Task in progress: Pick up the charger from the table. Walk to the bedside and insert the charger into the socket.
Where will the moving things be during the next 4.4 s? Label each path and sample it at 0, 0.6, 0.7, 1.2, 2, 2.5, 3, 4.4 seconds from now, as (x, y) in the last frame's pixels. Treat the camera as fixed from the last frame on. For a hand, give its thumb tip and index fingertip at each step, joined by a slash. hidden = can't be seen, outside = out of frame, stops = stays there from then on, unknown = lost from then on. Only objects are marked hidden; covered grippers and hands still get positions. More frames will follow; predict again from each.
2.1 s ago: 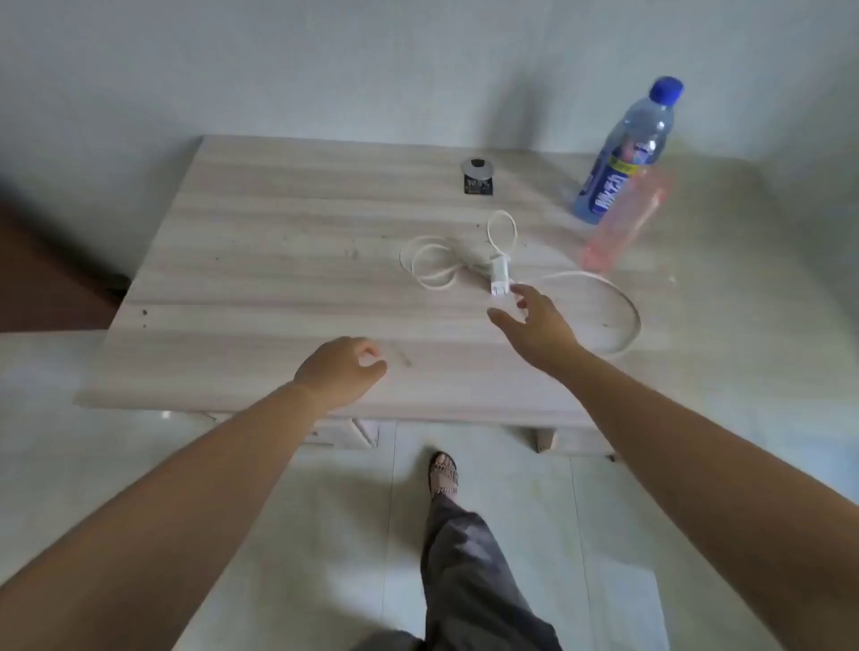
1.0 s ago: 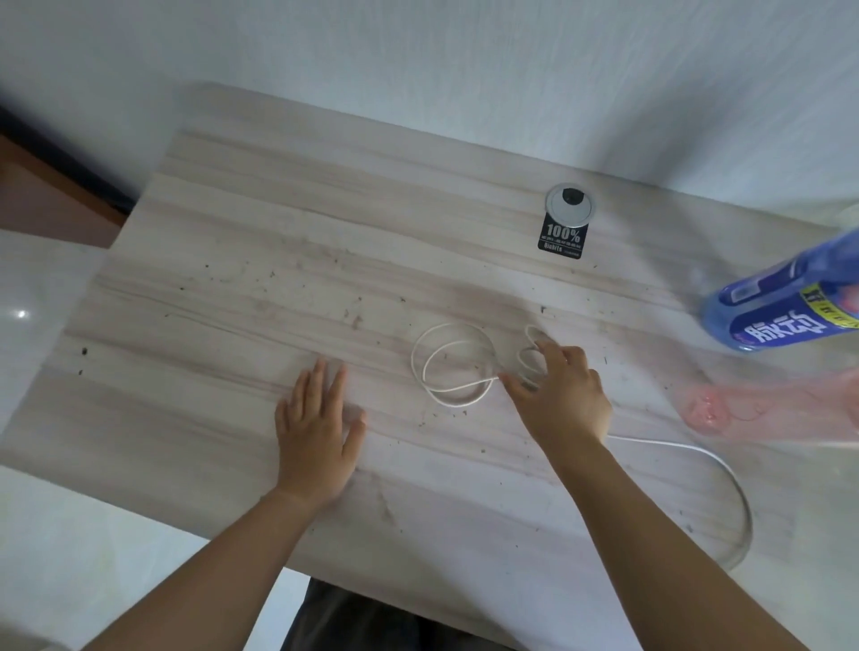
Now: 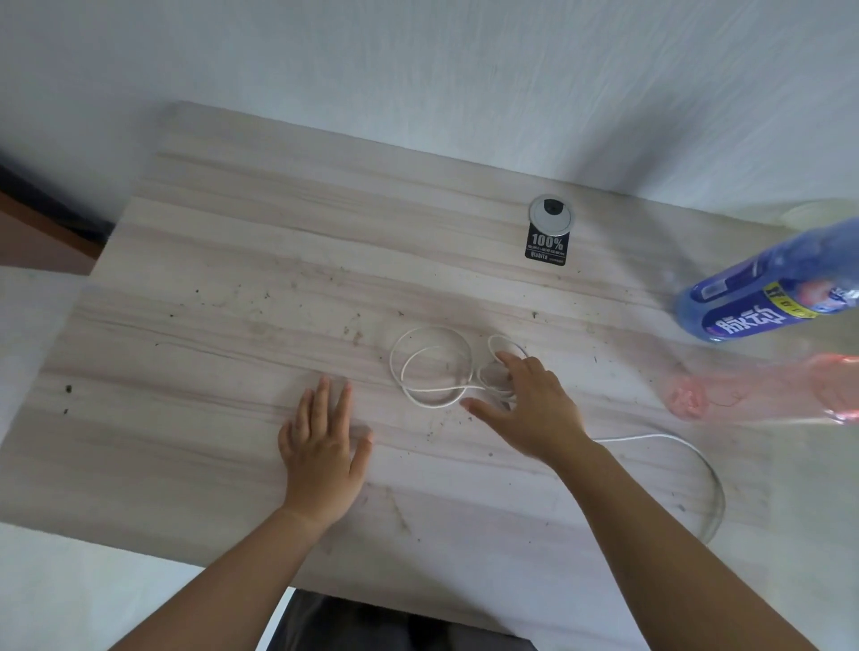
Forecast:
white charger with cable: (491, 383) (507, 424) (509, 426) (500, 506) outside outside outside hidden
left hand: (368, 435)/(346, 392) (369, 435)/(345, 391) (369, 435)/(346, 388) (356, 475)/(334, 430) outside outside outside unknown
right hand: (468, 396)/(499, 351) (498, 424)/(512, 388) (499, 432)/(515, 390) (473, 462)/(484, 454) outside outside outside unknown

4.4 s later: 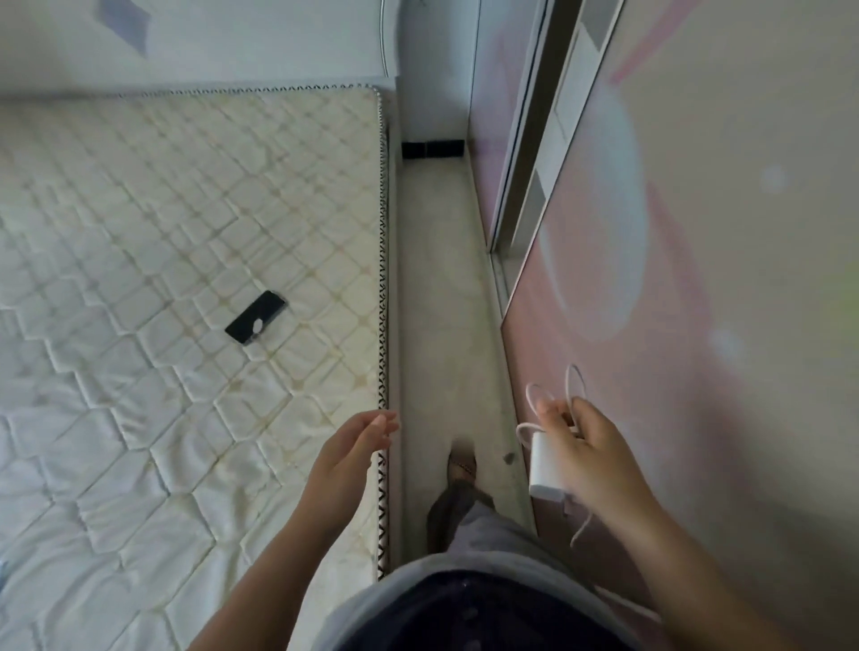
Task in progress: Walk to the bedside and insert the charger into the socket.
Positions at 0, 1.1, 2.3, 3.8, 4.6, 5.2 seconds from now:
white charger with cable: (546, 467) (466, 23) outside (426, 8) (430, 6) (423, 6)
left hand: (378, 416)/(402, 414) (369, 7)/(382, 15) outside (421, 7)/(421, 10) (404, 11)/(412, 15) (402, 19)/(407, 21)
right hand: (537, 397)/(543, 424) outside/(465, 11) outside (423, 18)/outside (427, 6)/(430, 18) (418, 7)/(422, 19)

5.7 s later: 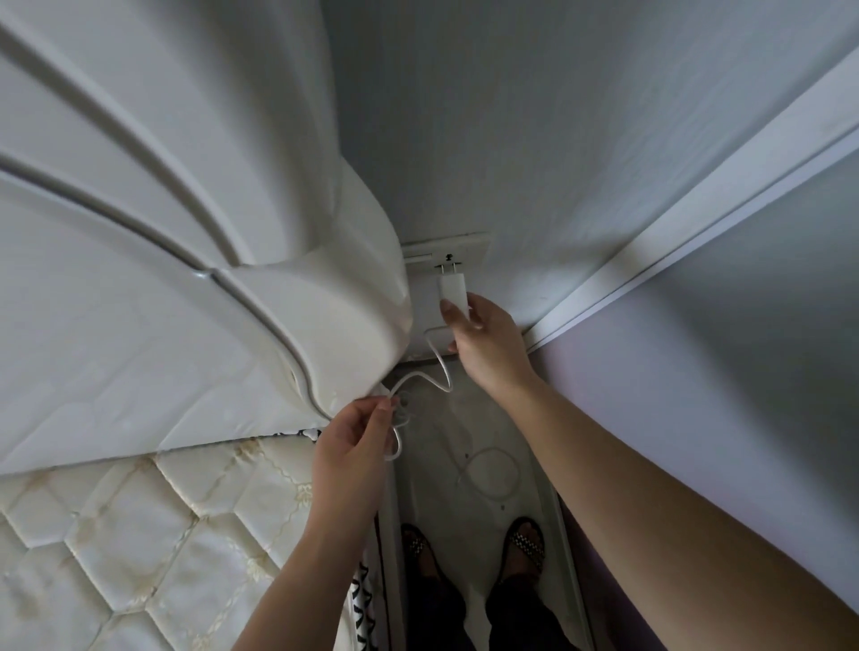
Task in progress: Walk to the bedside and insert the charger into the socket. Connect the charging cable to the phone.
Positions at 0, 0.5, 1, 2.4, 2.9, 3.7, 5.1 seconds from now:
white charger with cable: (454, 291) (452, 288) (453, 284) (494, 614) hidden hidden hidden
left hand: (380, 401)/(400, 402) (381, 400)/(404, 404) (380, 402)/(401, 407) (209, 635)/(252, 541) unknown
right hand: (443, 297)/(439, 306) (442, 294)/(441, 316) (444, 287)/(439, 314) outside unknown

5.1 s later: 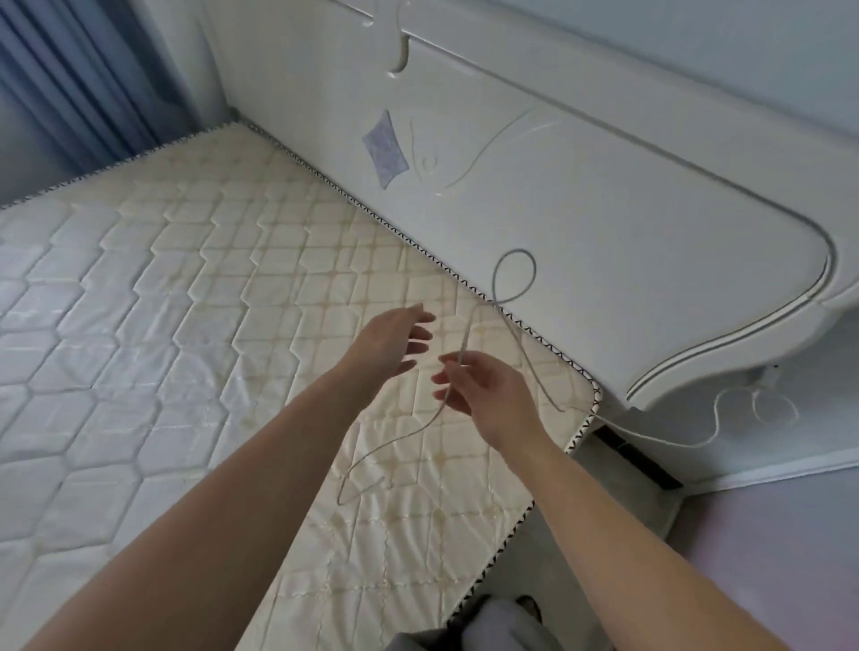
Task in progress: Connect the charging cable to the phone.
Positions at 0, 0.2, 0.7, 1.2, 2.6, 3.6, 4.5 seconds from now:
white charger with cable: (466, 342) (419, 375) (323, 427) (270, 494) (240, 559) outside (449, 426)
black smartphone with charm: hidden outside outside outside outside (244, 641) (369, 474)
left hand: (422, 305)/(442, 320) (394, 378)/(411, 396) (289, 449)/(294, 439) (271, 567)/(270, 561) outside (258, 564)/(261, 573) (349, 475)/(371, 452)
right hand: (446, 362)/(437, 364) (429, 343)/(429, 349) (343, 400)/(346, 408) (312, 561)/(310, 553) (218, 647)/(227, 634) (317, 585)/(314, 601) (454, 421)/(457, 433)

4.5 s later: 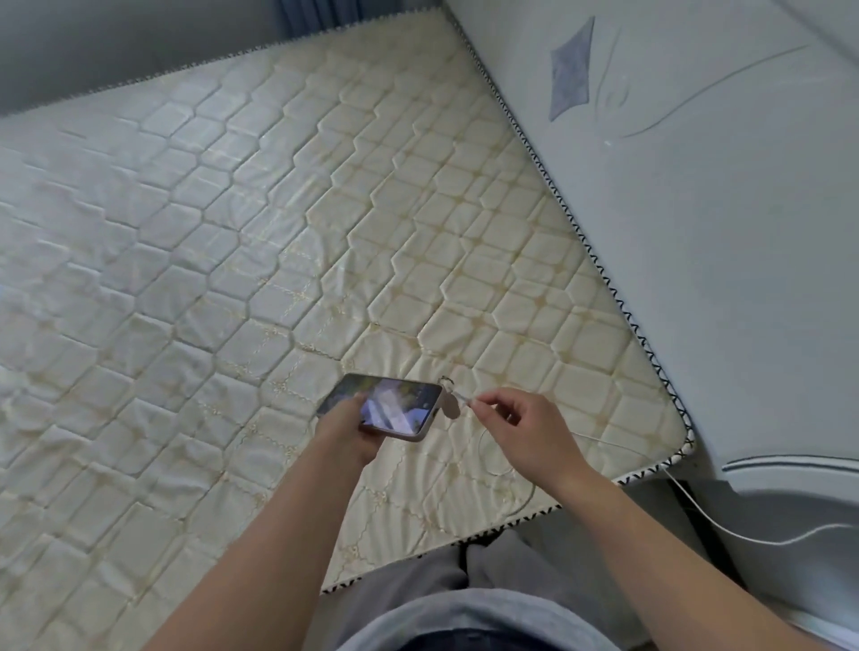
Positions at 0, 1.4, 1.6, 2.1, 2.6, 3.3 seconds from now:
white charger with cable: (467, 401) (457, 403) (467, 404) (525, 410) (543, 379) (527, 401)
black smartphone with charm: (381, 405) (390, 373) (403, 375) (469, 351) (510, 329) (495, 334)
left hand: (365, 397)/(393, 387) (384, 366)/(404, 377) (393, 363)/(396, 366) (466, 331)/(465, 335) (488, 306)/(500, 318) (476, 349)/(462, 337)
right hand: (472, 400)/(470, 413) (462, 401)/(461, 417) (470, 401)/(469, 420) (519, 391)/(525, 391) (534, 338)/(536, 341) (525, 353)/(530, 345)

